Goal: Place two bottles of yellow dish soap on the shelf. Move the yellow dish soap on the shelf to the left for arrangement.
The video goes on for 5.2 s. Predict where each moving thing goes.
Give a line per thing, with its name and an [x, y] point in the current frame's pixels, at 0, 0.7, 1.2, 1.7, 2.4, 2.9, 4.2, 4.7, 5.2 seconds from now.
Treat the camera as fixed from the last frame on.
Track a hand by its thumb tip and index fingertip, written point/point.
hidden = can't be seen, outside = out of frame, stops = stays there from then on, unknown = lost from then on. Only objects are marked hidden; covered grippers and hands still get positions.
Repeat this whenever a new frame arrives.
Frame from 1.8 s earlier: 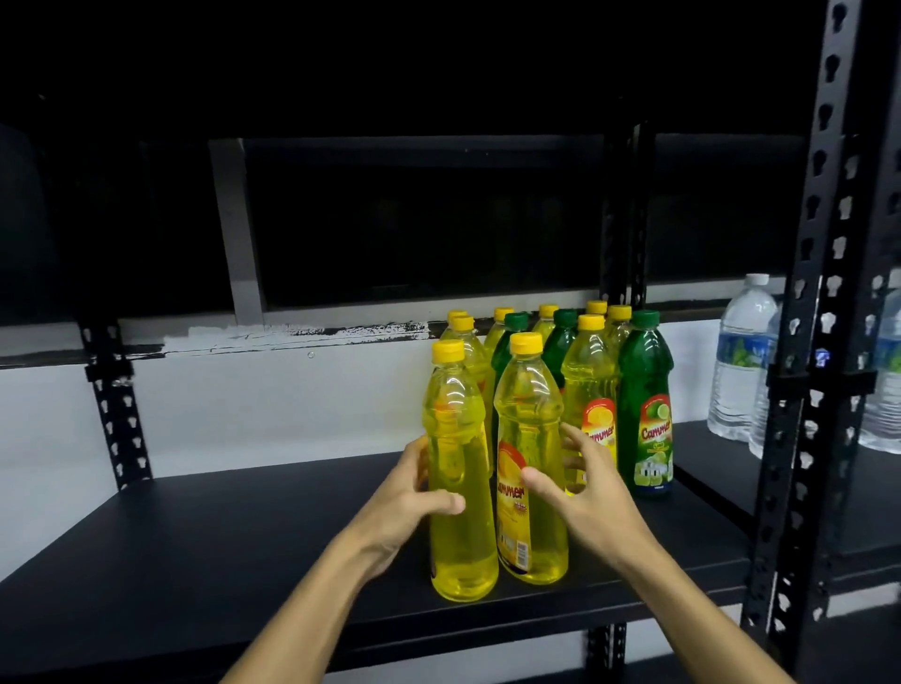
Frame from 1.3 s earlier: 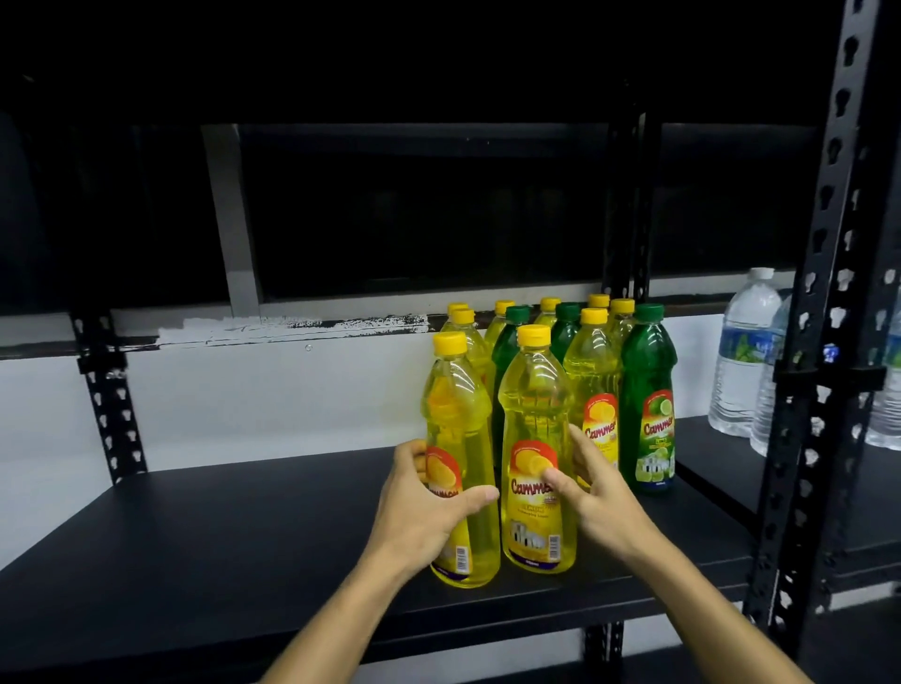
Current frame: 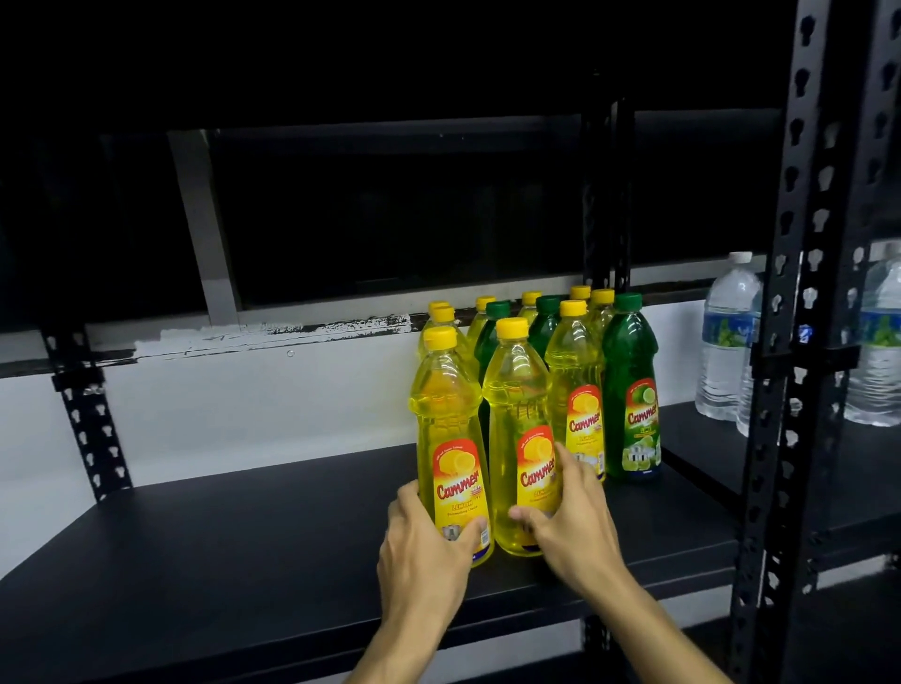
yellow dish soap bottle: [450, 448] [460, 415] [458, 412] [459, 413] [460, 413] [459, 413] [225, 474] [219, 470] [160, 456]
yellow dish soap bottle: [520, 437] [518, 406] stops
left hand: [482, 511]/[420, 477] [489, 469]/[440, 451] [485, 465]/[437, 444] [485, 466]/[437, 444] [464, 472]/[414, 443] [198, 565]/[160, 537] [175, 570]/[153, 557] [268, 540]/[177, 515] [220, 519]/[146, 505]
right hand: [508, 502]/[560, 436] [515, 458]/[558, 410] [512, 456]/[556, 409] [511, 457]/[552, 409] [504, 450]/[534, 412] [430, 438]/[494, 398] [176, 512]/[265, 447] [329, 491]/[342, 467] [287, 535]/[307, 505]

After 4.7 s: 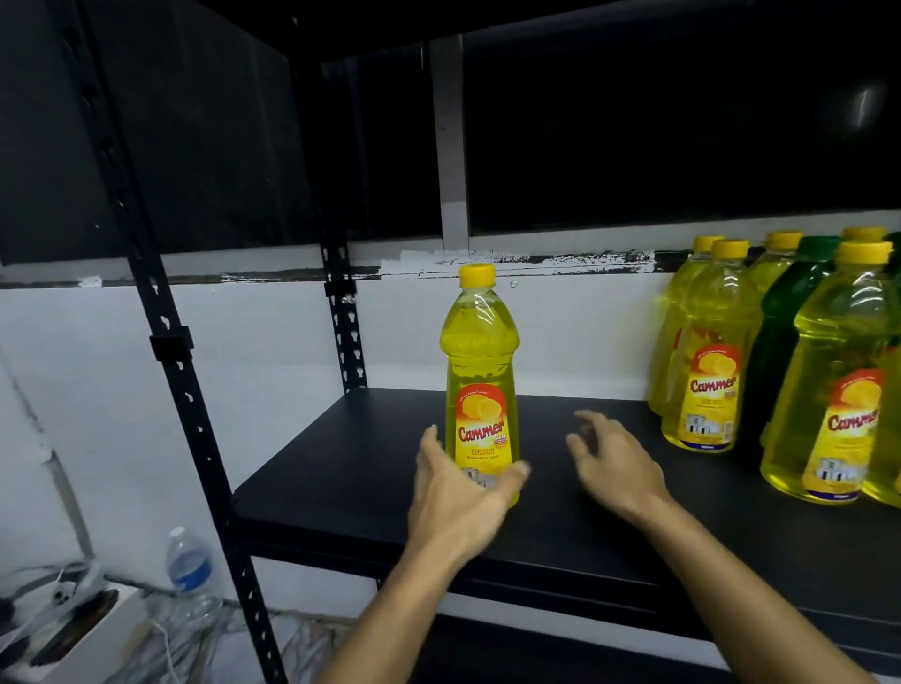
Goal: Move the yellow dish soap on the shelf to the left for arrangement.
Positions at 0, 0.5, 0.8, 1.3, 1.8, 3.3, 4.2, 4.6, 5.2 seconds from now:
yellow dish soap bottle: [480, 386] [415, 364] [384, 345] [367, 328] stops
yellow dish soap bottle: [712, 348] [712, 348] [712, 348] [712, 348] [712, 348] [712, 348] [713, 345] [701, 353] [579, 387]
left hand: [524, 465]/[434, 420] [456, 432]/[398, 405] [418, 401]/[367, 384] [397, 378]/[352, 368] [396, 377]/[351, 366] [442, 437]/[395, 408] [503, 464]/[480, 452] stops
right hand: [569, 431]/[577, 409] [517, 463]/[528, 439] [501, 452]/[512, 428] [498, 450]/[509, 425] [497, 448]/[508, 422] [514, 449]/[521, 442] [670, 379]/[761, 346] [657, 379]/[747, 354] [541, 420]/[621, 373]

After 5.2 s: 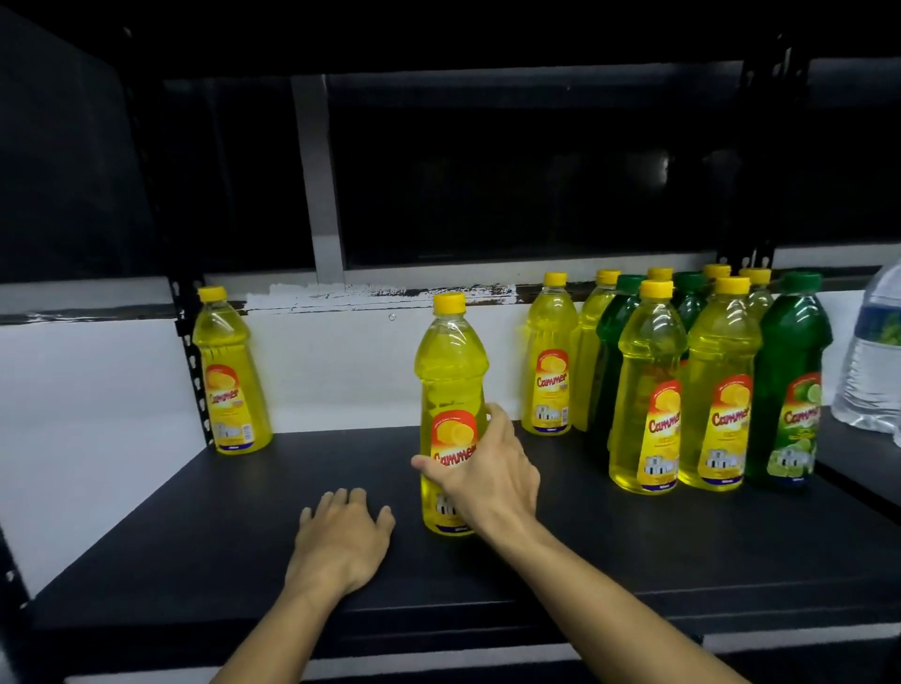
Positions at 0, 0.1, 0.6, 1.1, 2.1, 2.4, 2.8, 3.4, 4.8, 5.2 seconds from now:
yellow dish soap bottle: [452, 416] [439, 421] [438, 420] [433, 417] [192, 392] stops
left hand: [385, 500]/[363, 489] [383, 502]/[362, 488] [371, 464]/[350, 449] [481, 488]/[392, 452] [237, 460]/[178, 444] [239, 453]/[179, 440] [242, 450]/[182, 437] [243, 449]/[186, 436] [326, 495]/[269, 452] [450, 526]/[425, 478]
right hand: [415, 454]/[487, 399] [401, 461]/[477, 403] [517, 482]/[513, 462] [499, 496]/[501, 478] [379, 502]/[396, 471] [379, 502]/[396, 471] [378, 500]/[395, 469] [377, 501]/[395, 469] [402, 508]/[407, 493] [601, 459]/[611, 432]

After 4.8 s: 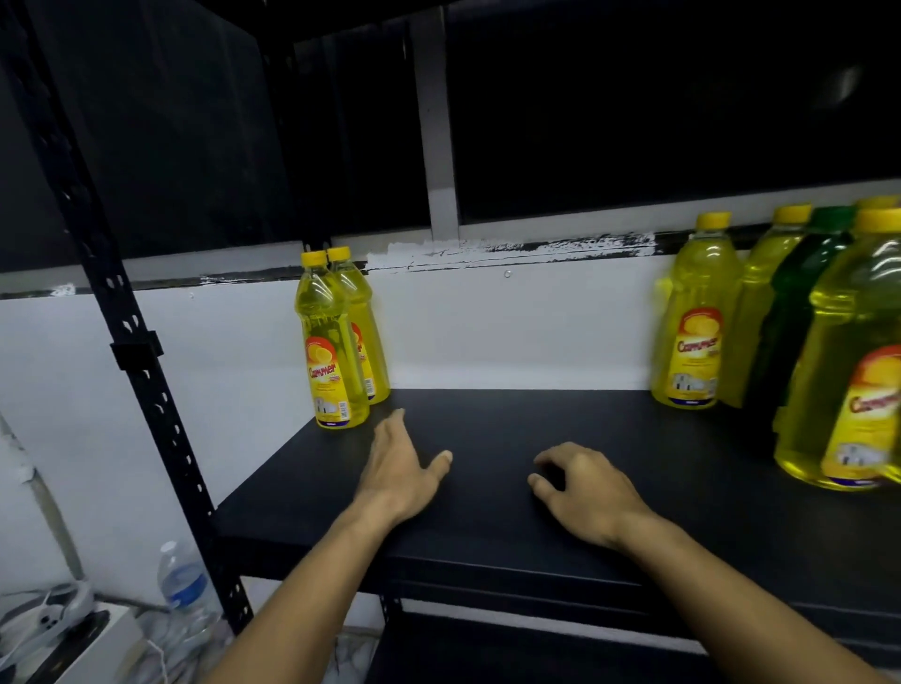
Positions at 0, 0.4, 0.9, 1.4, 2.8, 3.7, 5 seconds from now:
yellow dish soap bottle: [849, 355] [849, 355] [865, 354] [807, 366] [639, 392] [378, 389] [289, 359]
left hand: [450, 450]/[395, 404] [582, 496]/[551, 443] [584, 493]/[562, 462] [585, 493]/[563, 461] [697, 471]/[553, 408] [433, 471]/[361, 444] [346, 427]/[291, 412]
right hand: [528, 471]/[531, 457] [788, 442]/[803, 410] [810, 388]/outside [745, 401]/[859, 363] [714, 479]/[713, 457] [542, 485]/[554, 452] [523, 478]/[540, 447]

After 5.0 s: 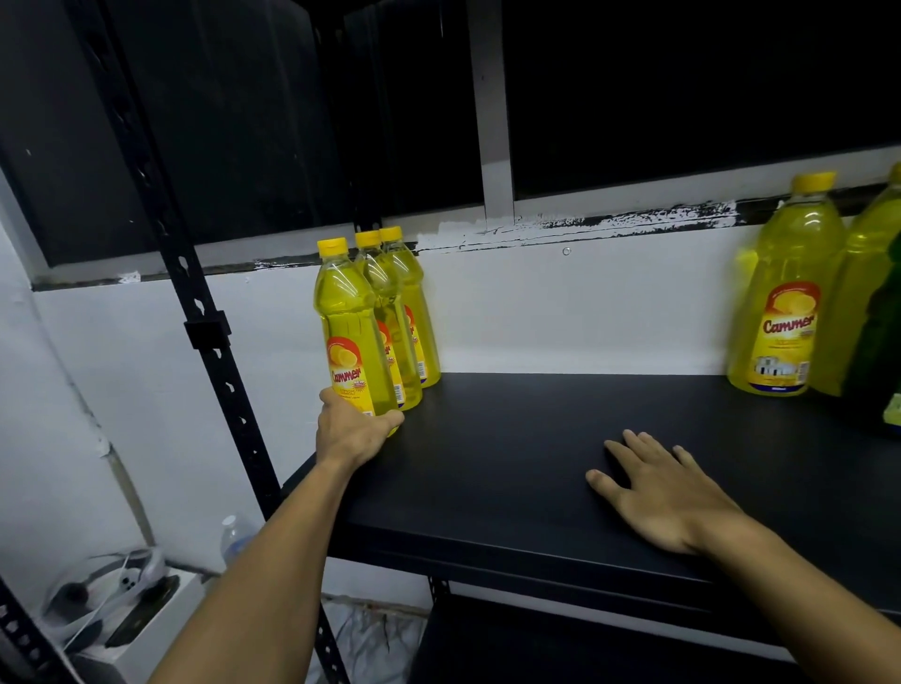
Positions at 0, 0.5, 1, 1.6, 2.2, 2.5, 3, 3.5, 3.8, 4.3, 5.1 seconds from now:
yellow dish soap bottle: [787, 288] [787, 288] [787, 288] [787, 288] [787, 288] [787, 288] [787, 288] [776, 298] [784, 323] [812, 360] [807, 356]
left hand: [400, 410]/[345, 394] [400, 411]/[346, 392] [399, 415]/[309, 398] [637, 463]/[581, 411] [710, 450]/[672, 429] [710, 449]/[677, 434] [705, 449]/[673, 432] [701, 450]/[668, 433] [704, 451]/[673, 438] [704, 451]/[671, 439] outside/[740, 362]
right hand: [591, 465]/[605, 434] [591, 465]/[605, 434] [586, 464]/[601, 432] [768, 510]/[762, 487] [820, 470]/[811, 456] [772, 434]/[771, 423] [746, 310]/[852, 258] [737, 313]/[838, 269] [741, 339]/[848, 289] [765, 376]/[895, 306] [887, 471]/[873, 442]

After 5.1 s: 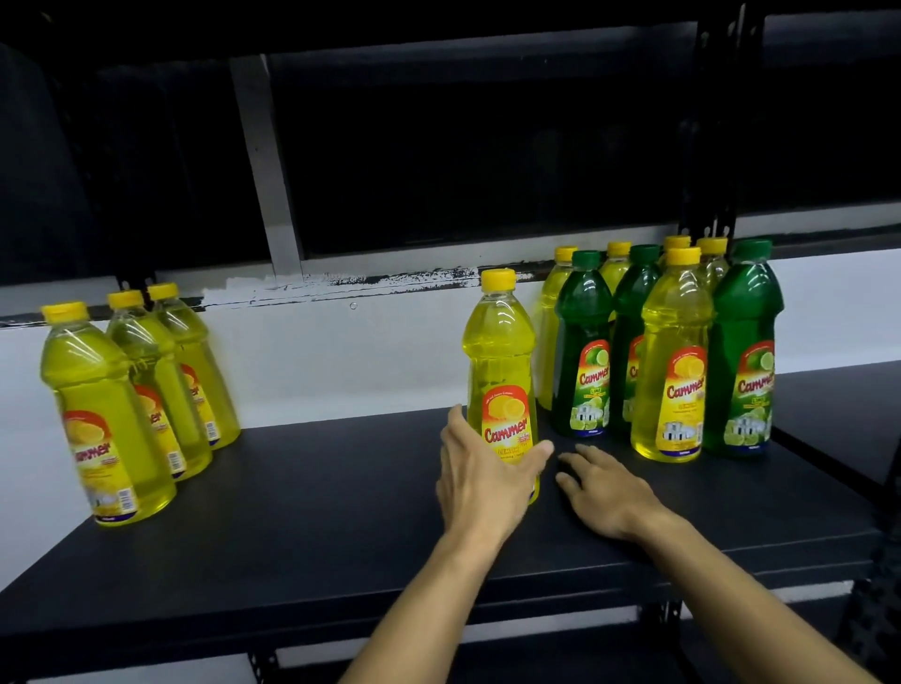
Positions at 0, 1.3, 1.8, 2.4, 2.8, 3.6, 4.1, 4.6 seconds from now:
yellow dish soap bottle: [501, 391] [259, 391] [255, 365] [255, 359] [256, 358] [256, 359] [251, 365] [251, 365]
left hand: [551, 441]/[458, 400] [305, 455]/[240, 438] [297, 419]/[240, 412] [294, 410]/[239, 405] [295, 408]/[241, 404] [299, 413]/[243, 411] [342, 482]/[286, 444] [367, 497]/[353, 472]
right hand: [558, 468]/[558, 447] [404, 493]/[416, 463] [398, 483]/[410, 452] [394, 481]/[406, 448] [395, 481]/[408, 450] [399, 482]/[411, 451] [430, 491]/[434, 483] [643, 404]/[701, 373]

